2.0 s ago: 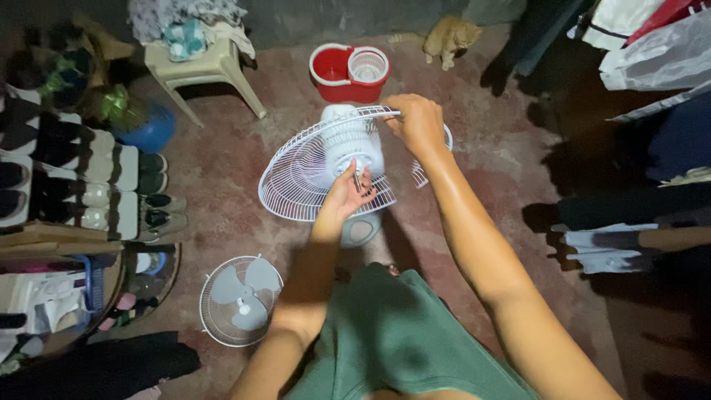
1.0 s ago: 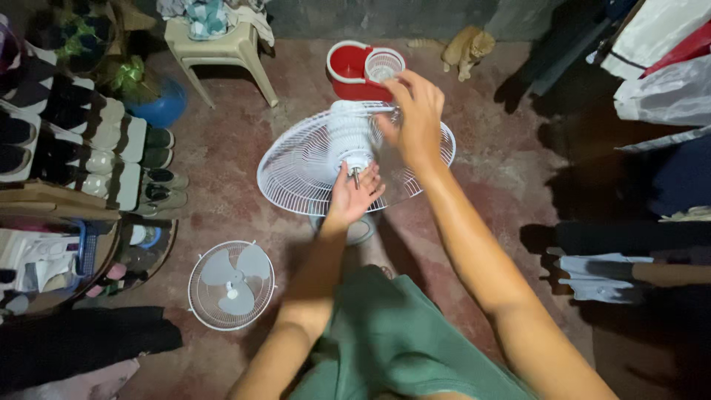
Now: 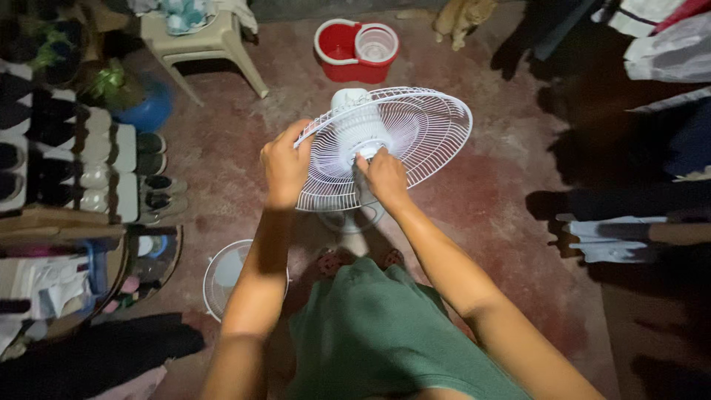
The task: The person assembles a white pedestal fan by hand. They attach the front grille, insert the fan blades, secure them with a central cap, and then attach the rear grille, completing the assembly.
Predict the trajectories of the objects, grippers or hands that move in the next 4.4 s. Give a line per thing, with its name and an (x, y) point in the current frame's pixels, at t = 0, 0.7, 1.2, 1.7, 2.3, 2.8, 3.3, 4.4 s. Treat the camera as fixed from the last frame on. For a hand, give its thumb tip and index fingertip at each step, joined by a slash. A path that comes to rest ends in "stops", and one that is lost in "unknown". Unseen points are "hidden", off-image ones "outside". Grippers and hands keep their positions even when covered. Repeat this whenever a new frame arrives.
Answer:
right hand: (358, 158)/(380, 163) (382, 152)/(355, 171) (370, 151)/(371, 175) (368, 150)/(372, 170) (369, 147)/(372, 169) (382, 145)/(358, 167) (360, 155)/(383, 164) (373, 151)/(368, 173)

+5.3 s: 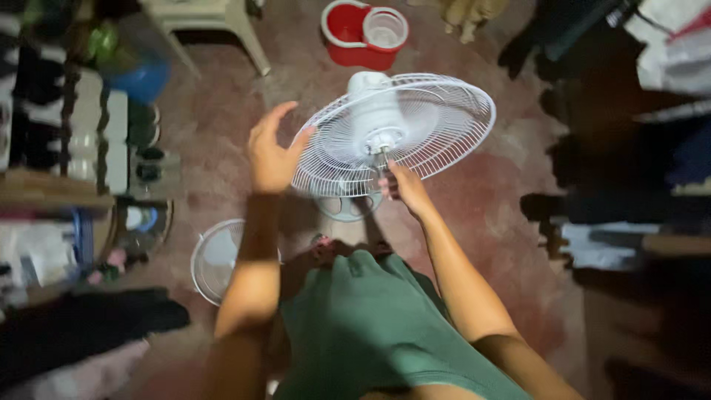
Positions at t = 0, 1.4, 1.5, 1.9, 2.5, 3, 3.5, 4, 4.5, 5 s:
three-blade fan propeller: (224, 250) (224, 250) (224, 250) (235, 276) (209, 268) (210, 270) (244, 273) (269, 286) (329, 240) (352, 254)
round white blade cap: hidden (209, 303) (209, 303) (229, 295) (193, 294) (183, 302) (233, 312) (259, 291) (287, 269) hidden
left hand: (309, 130)/(290, 106) (221, 330)/(217, 334) (222, 324)/(217, 328) (237, 294)/(223, 296) (204, 294)/(191, 296) (170, 310)/(184, 297) (217, 308)/(232, 293) (258, 298)/(267, 280) (304, 266)/(298, 261) (348, 266)/(359, 255)
right hand: (393, 163)/(384, 173) (254, 294)/(257, 294) (251, 291)/(253, 292) (249, 291)/(252, 285) (228, 285)/(226, 284) (239, 296)/(235, 292) (277, 291)/(268, 282) (308, 281)/(289, 276) (349, 269)/(345, 260) (389, 252)/(378, 245)

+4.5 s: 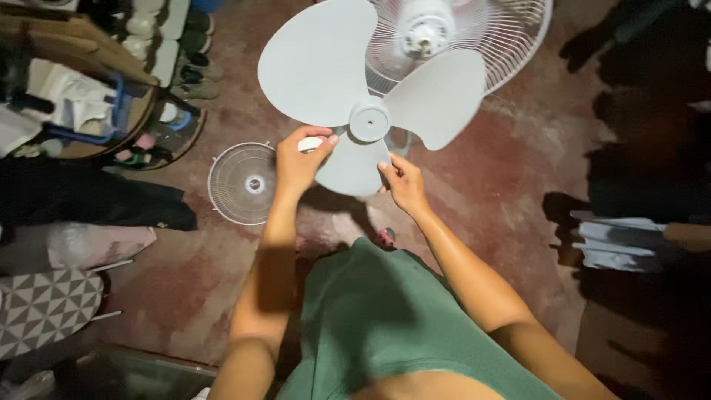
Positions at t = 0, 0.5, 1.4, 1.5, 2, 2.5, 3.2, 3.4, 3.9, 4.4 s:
white pedestal fan with rear grille: (428, 28) (428, 28) (428, 28) (428, 28) (428, 28) (428, 28) (428, 28) (428, 28) (416, 64) (417, 63)
three-blade fan propeller: (369, 122) (395, 145) (384, 148) (380, 145) (392, 111) (406, 117) (409, 126) (413, 129) (416, 119) (413, 119)
round white blade cap: (311, 142) hidden hidden hidden hidden hidden (280, 41) (339, 2) (390, 26) (383, 27)
left hand: (333, 142)/(326, 136) (385, 160)/(398, 155) (383, 167)/(387, 164) (382, 164)/(387, 164) (398, 133)/(393, 110) (412, 139)/(407, 114) (305, 50)/(293, 23) (372, 39)/outside (389, 42)/(413, 8) (380, 42)/(413, 11)
right hand: (383, 168)/(380, 158) (441, 151)/(432, 137) (400, 157)/(390, 142) (397, 156)/(382, 139) (491, 148)/(506, 144) (399, 146)/(420, 121) (412, 140)/(410, 134) (419, 143)/(418, 138) (421, 121)/(420, 126) (418, 119)/(412, 128)

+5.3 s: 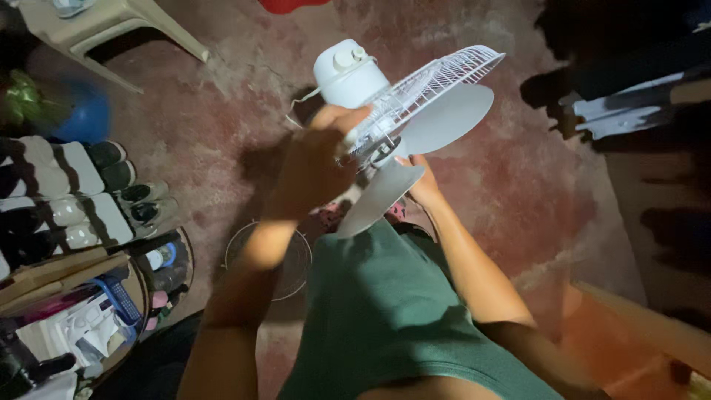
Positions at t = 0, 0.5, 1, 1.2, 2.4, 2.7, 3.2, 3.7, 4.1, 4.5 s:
white pedestal fan with rear grille: (389, 106) (362, 100) (357, 88) (360, 82) (365, 53) (360, 61) (403, 163) (400, 164) (399, 162) (390, 150)
three-blade fan propeller: (391, 154) (397, 167) (398, 164) (397, 162) (402, 152) (401, 153) (415, 163) (409, 191) (411, 190) (406, 186)
round white blade cap: hidden hidden hidden hidden (370, 170) (369, 176) (369, 172) (332, 119) (345, 36) (355, 54)
left hand: (351, 152)/(365, 108) (357, 158)/(373, 113) (366, 156)/(374, 114) (368, 158)/(377, 114) (374, 176)/(387, 127) (374, 181)/(390, 129) (377, 194)/(387, 163) (355, 126)/(353, 113) (364, 35)/(357, 41) (372, 63)/(371, 62)
right hand: (397, 158)/(396, 150) (408, 180)/(405, 171) (411, 176)/(414, 164) (414, 172)/(407, 167) (406, 172)/(405, 173) (402, 180)/(402, 181) (396, 181)/(404, 167) (392, 167)/(398, 158) (390, 172)/(405, 158) (384, 176)/(403, 159)

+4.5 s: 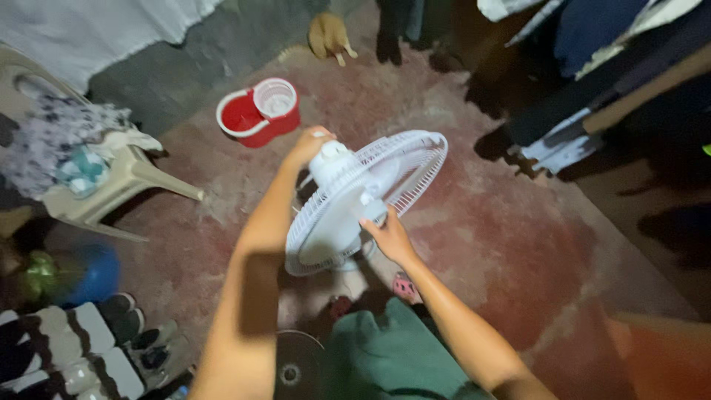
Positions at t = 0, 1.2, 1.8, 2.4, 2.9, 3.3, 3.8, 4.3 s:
white pedestal fan with rear grille: (355, 189) (352, 191) (378, 213) stops
three-blade fan propeller: (372, 209) (370, 216) (391, 239) stops
round white blade cap: (319, 134) (242, 228) (375, 238) (396, 249) (393, 250) (400, 247) (391, 242) (392, 225)
left hand: (335, 137)/(334, 137) (227, 221)/(255, 206) (388, 252)/(374, 222) (395, 272)/(388, 239) (393, 273)/(388, 239) (393, 271)/(395, 233) (378, 256)/(388, 226) (362, 257)/(357, 246)
right hand: (364, 221)/(379, 205) (369, 237)/(385, 206) (398, 221)/(381, 226) (409, 249)/(395, 243) (407, 251)/(394, 241) (407, 257)/(404, 243) (398, 260)/(400, 234) (385, 238)/(396, 217)

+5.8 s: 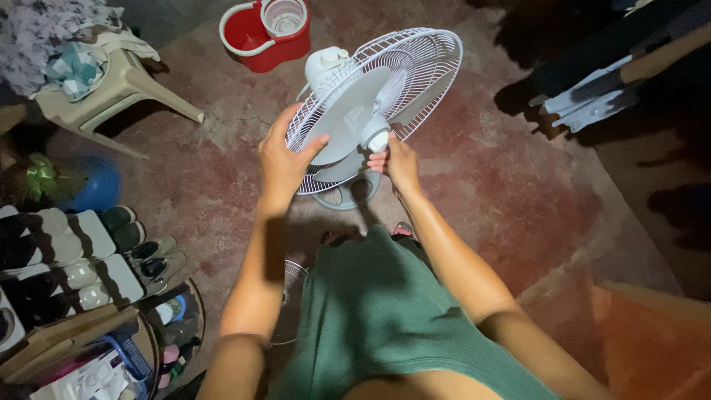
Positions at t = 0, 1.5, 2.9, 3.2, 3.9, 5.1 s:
right hand: (391, 134)/(382, 146) (375, 151)/(390, 137) (399, 142)/(392, 136) (403, 144)/(394, 140) (374, 151)/(386, 137) (381, 150)/(386, 144)

